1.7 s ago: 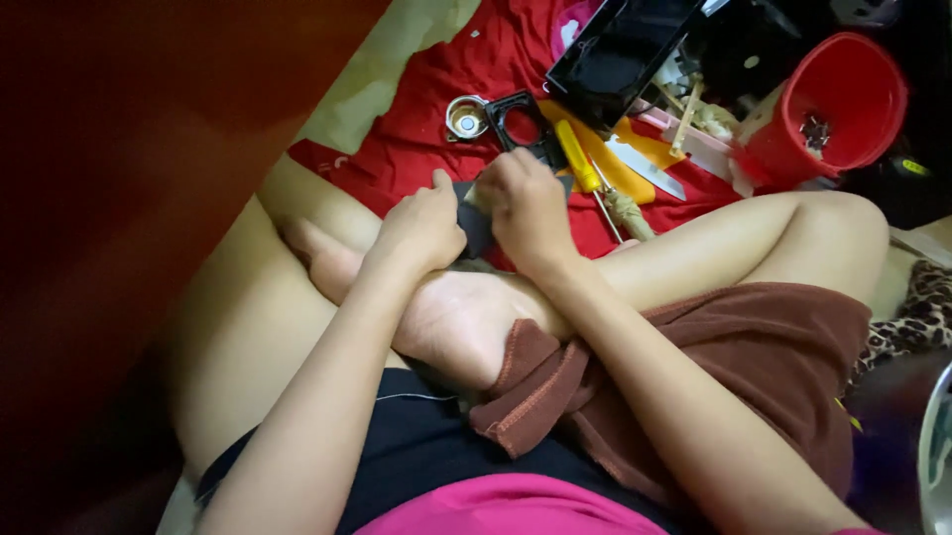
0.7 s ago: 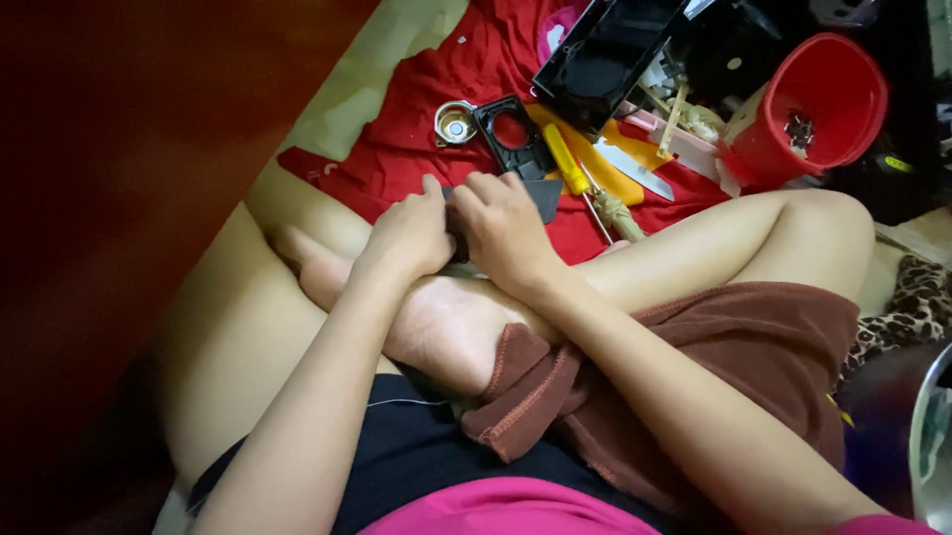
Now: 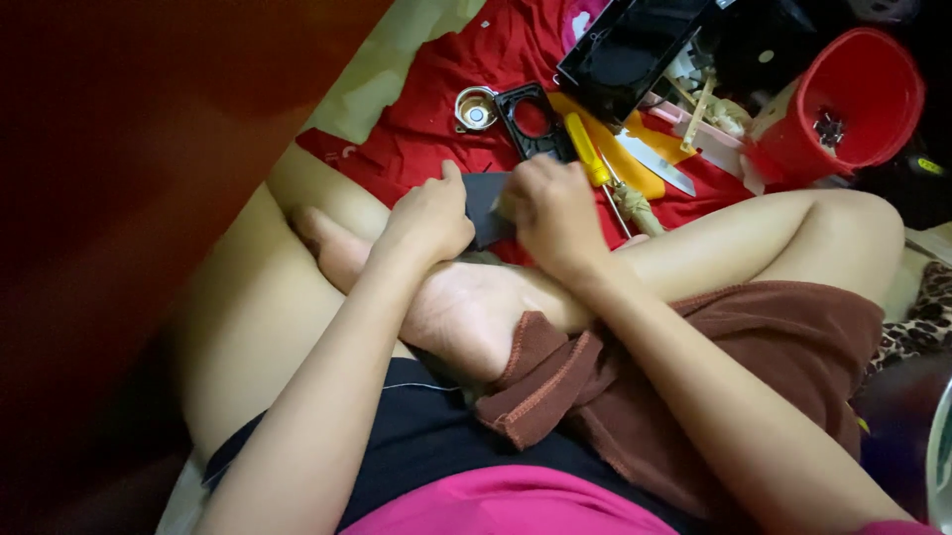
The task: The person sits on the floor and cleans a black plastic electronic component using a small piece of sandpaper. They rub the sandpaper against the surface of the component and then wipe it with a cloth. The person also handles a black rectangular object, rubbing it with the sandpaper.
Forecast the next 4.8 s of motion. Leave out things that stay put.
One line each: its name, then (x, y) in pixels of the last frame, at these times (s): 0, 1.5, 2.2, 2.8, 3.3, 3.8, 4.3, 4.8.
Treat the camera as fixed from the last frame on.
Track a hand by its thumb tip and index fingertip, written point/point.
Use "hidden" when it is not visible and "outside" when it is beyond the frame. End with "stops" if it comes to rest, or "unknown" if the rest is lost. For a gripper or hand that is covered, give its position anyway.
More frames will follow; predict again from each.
small piece of sandpaper: (504, 207) (531, 202) (511, 220) (509, 213) (507, 220) (516, 207) stops
right hand: (512, 199)/(515, 200) (536, 196)/(537, 199) (509, 207)/(513, 213) (513, 202)/(513, 208) (507, 210)/(514, 215) (521, 197)/(526, 204) (528, 191)/(532, 192) (519, 192)/(522, 195)

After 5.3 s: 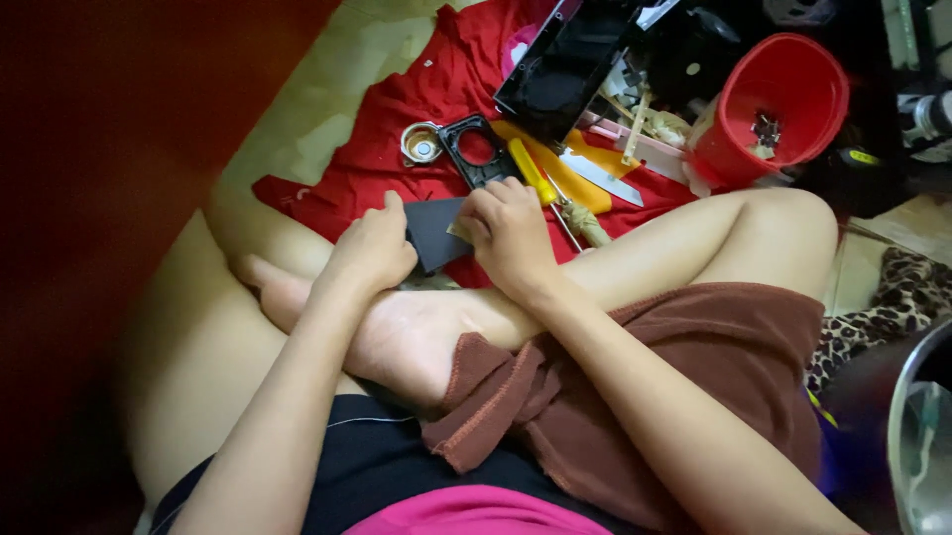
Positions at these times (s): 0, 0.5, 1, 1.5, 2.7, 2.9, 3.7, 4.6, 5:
small piece of sandpaper: (458, 229) (459, 233) (462, 236) (470, 224) (463, 215) (461, 214) (470, 208) (458, 224) (453, 227)
right hand: (457, 220)/(466, 222) (459, 219)/(462, 226) (460, 226)/(468, 232) (470, 213)/(474, 222) (468, 207)/(473, 208) (463, 206)/(468, 207) (473, 195)/(478, 194) (454, 209)/(462, 216) (451, 215)/(457, 219)

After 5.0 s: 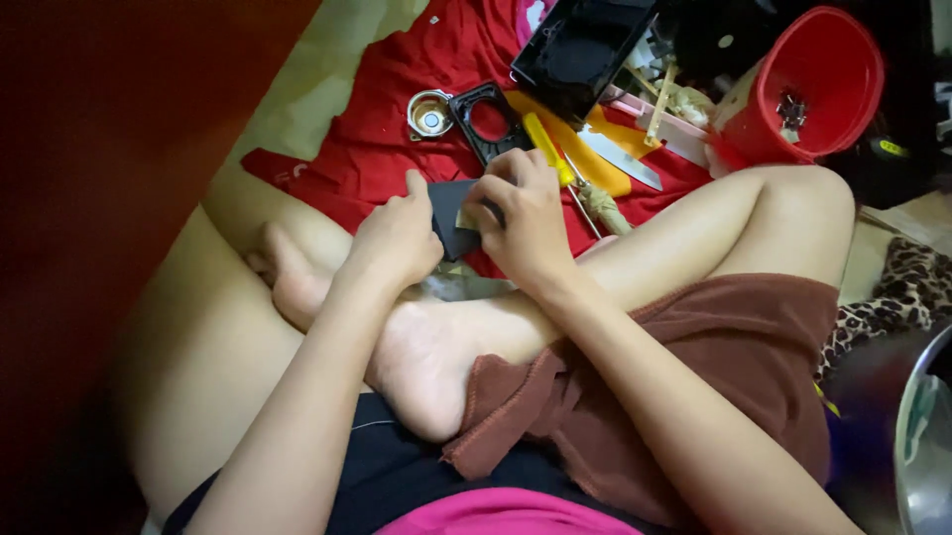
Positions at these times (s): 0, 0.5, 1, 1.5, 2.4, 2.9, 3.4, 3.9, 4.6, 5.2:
small piece of sandpaper: (466, 217) (472, 213) (475, 212) (467, 223) (485, 199) (484, 198) (461, 217) (479, 196) (475, 207) (464, 216)
right hand: (464, 203)/(471, 209) (471, 201)/(479, 204) (477, 198)/(479, 204) (461, 208)/(471, 218) (488, 184)/(494, 188) (486, 185)/(492, 185) (460, 203)/(465, 207) (481, 187)/(487, 187) (477, 196)/(480, 197) (464, 200)/(471, 206)

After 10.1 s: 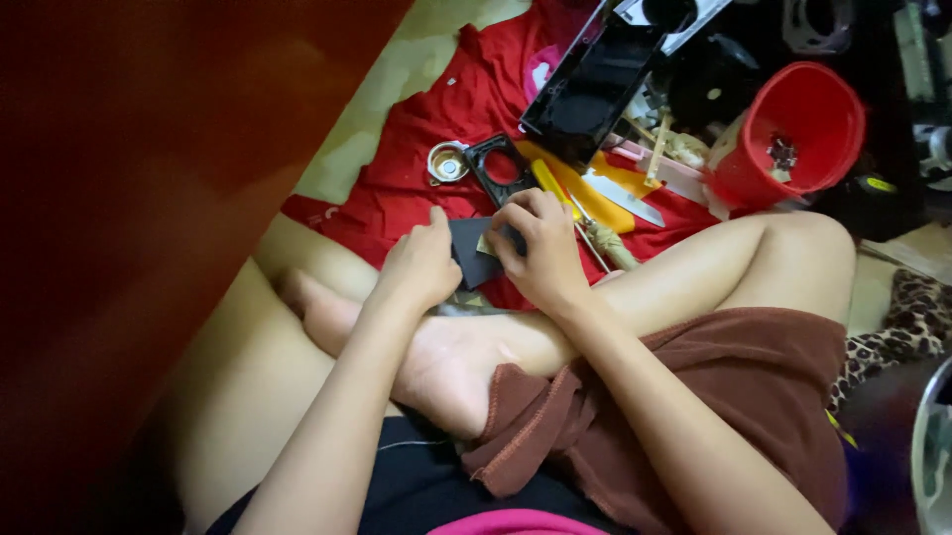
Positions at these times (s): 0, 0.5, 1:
left hand: (443, 261)/(429, 216) (439, 258)/(432, 214) (448, 230)/(457, 226)

